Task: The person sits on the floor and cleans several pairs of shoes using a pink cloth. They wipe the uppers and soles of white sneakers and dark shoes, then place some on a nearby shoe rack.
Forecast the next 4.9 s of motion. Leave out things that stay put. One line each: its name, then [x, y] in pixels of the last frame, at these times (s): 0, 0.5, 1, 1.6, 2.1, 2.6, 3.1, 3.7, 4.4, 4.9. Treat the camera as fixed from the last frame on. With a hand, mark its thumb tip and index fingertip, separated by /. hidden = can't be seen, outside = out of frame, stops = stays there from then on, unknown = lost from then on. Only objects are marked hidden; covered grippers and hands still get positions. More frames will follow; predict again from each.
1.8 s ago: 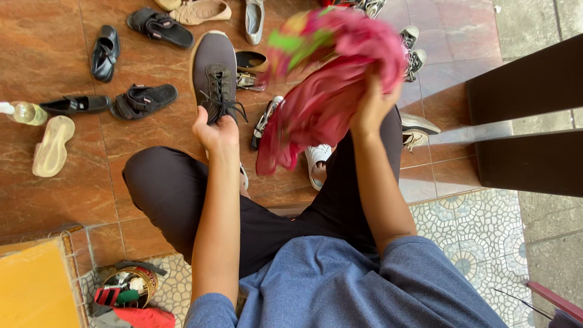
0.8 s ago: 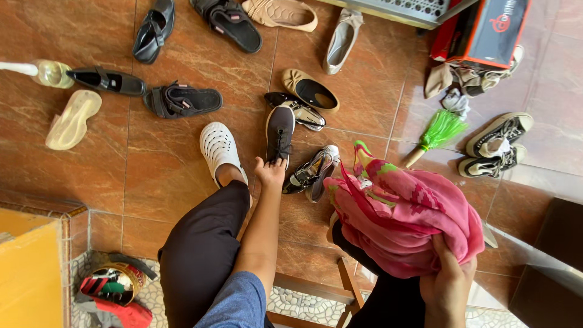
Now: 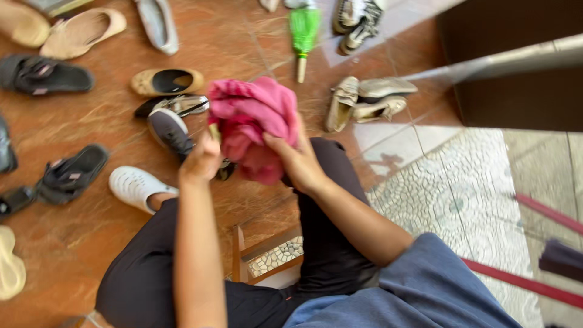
pink cloth: [253, 126] [175, 124] [162, 127] [195, 126] [196, 124] [222, 125] [231, 148] [216, 152] [216, 142] [212, 139]
beige loafer with bow: [343, 103] [343, 103] [343, 103] [343, 103] [333, 88] [327, 104] outside outside outside outside
beige loafer with bow: [379, 109] [379, 109] [379, 109] [365, 110] [347, 115] [332, 100] outside outside outside hidden
left hand: [237, 143]/[232, 117] [148, 124]/[124, 110] [158, 136]/[134, 117] [201, 141]/[184, 120] [203, 139]/[184, 117] [225, 141]/[213, 135] [241, 157]/[236, 135] [241, 155]/[235, 134] [244, 156]/[231, 131] [239, 146]/[228, 127]
right hand: [265, 135]/[270, 103] [198, 195]/[200, 148] [338, 89]/[347, 87] [338, 125]/[340, 127] [314, 131]/[321, 124] [322, 116]/[333, 115] [230, 36]/[240, 17] outside outside unknown

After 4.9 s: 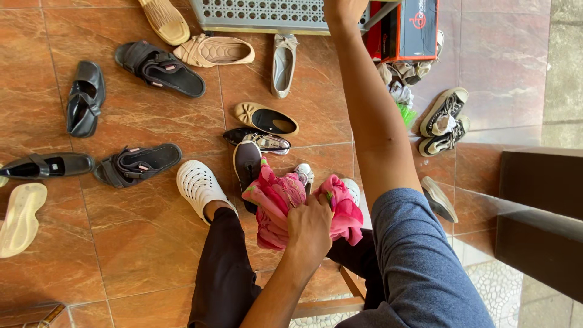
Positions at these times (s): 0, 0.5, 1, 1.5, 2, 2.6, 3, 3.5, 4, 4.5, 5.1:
pink cloth: [299, 208] [293, 199] [271, 200] [281, 188] [306, 204] [307, 208] [318, 192] [317, 193] [305, 191] [288, 190] [295, 206]
silver ballet flat with bow: [283, 66] [283, 66] [287, 49] [281, 71] [324, 78] [380, 137] [411, 102] [413, 20] outside outside outside
left hand: [323, 225]/[319, 204] [316, 220]/[312, 192] [290, 231]/[284, 207] [305, 198]/[301, 185] [327, 213]/[323, 193] [330, 205]/[311, 181] [329, 199]/[308, 161] [327, 200]/[303, 155] [329, 199]/[303, 158] [310, 193]/[289, 160] [307, 198]/[290, 174]

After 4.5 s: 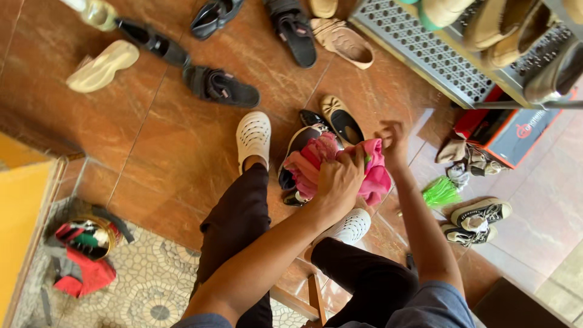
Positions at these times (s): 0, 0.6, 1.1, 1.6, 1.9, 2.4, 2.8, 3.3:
pink cloth: [335, 170] [341, 182] [350, 181] [335, 183] [339, 181] [328, 198] [321, 183] [344, 183]
peach pointed ballet flat: [343, 43] [343, 43] [343, 43] [343, 43] [343, 43] [343, 43] [347, 53] [407, 136]
left hand: [349, 184]/[355, 146] [351, 184]/[356, 153] [349, 190]/[351, 181] [337, 195]/[338, 184] [343, 197]/[343, 183] [332, 222]/[324, 196] [325, 202]/[323, 184] [341, 184]/[340, 170]
right hand: [379, 135]/[385, 122] [379, 177]/[364, 154] [379, 181]/[374, 165] [365, 175]/[369, 165] [370, 170]/[359, 163] [348, 107]/[355, 87] [354, 89]/[360, 79] [389, 163]/[397, 160]

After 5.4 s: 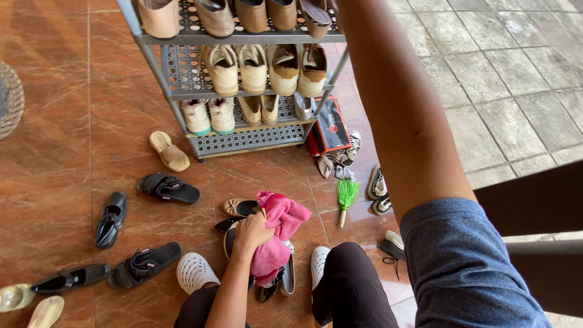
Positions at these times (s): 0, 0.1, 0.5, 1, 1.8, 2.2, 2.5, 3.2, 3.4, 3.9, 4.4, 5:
pink cloth: [276, 232] [276, 232] [276, 234] [276, 225] [315, 250] [318, 258] [323, 244] [273, 244] [262, 254] [234, 288] [246, 297] [283, 308]
dark gray lace-up sneaker: [393, 246] [393, 246] [393, 246] [393, 246] [393, 246] [393, 246] [393, 246] [393, 246] [393, 246] [383, 240] [354, 201] [259, 308]
left hand: [271, 229]/[262, 218] [271, 229]/[263, 219] [270, 231]/[265, 217] [274, 221]/[262, 212] [315, 258]/[301, 226] [323, 252]/[306, 226] [314, 252]/[304, 224] [268, 252]/[255, 234] [253, 264]/[238, 249] [223, 310]/[206, 298] [241, 308]/[220, 296] [259, 270]/[256, 253]

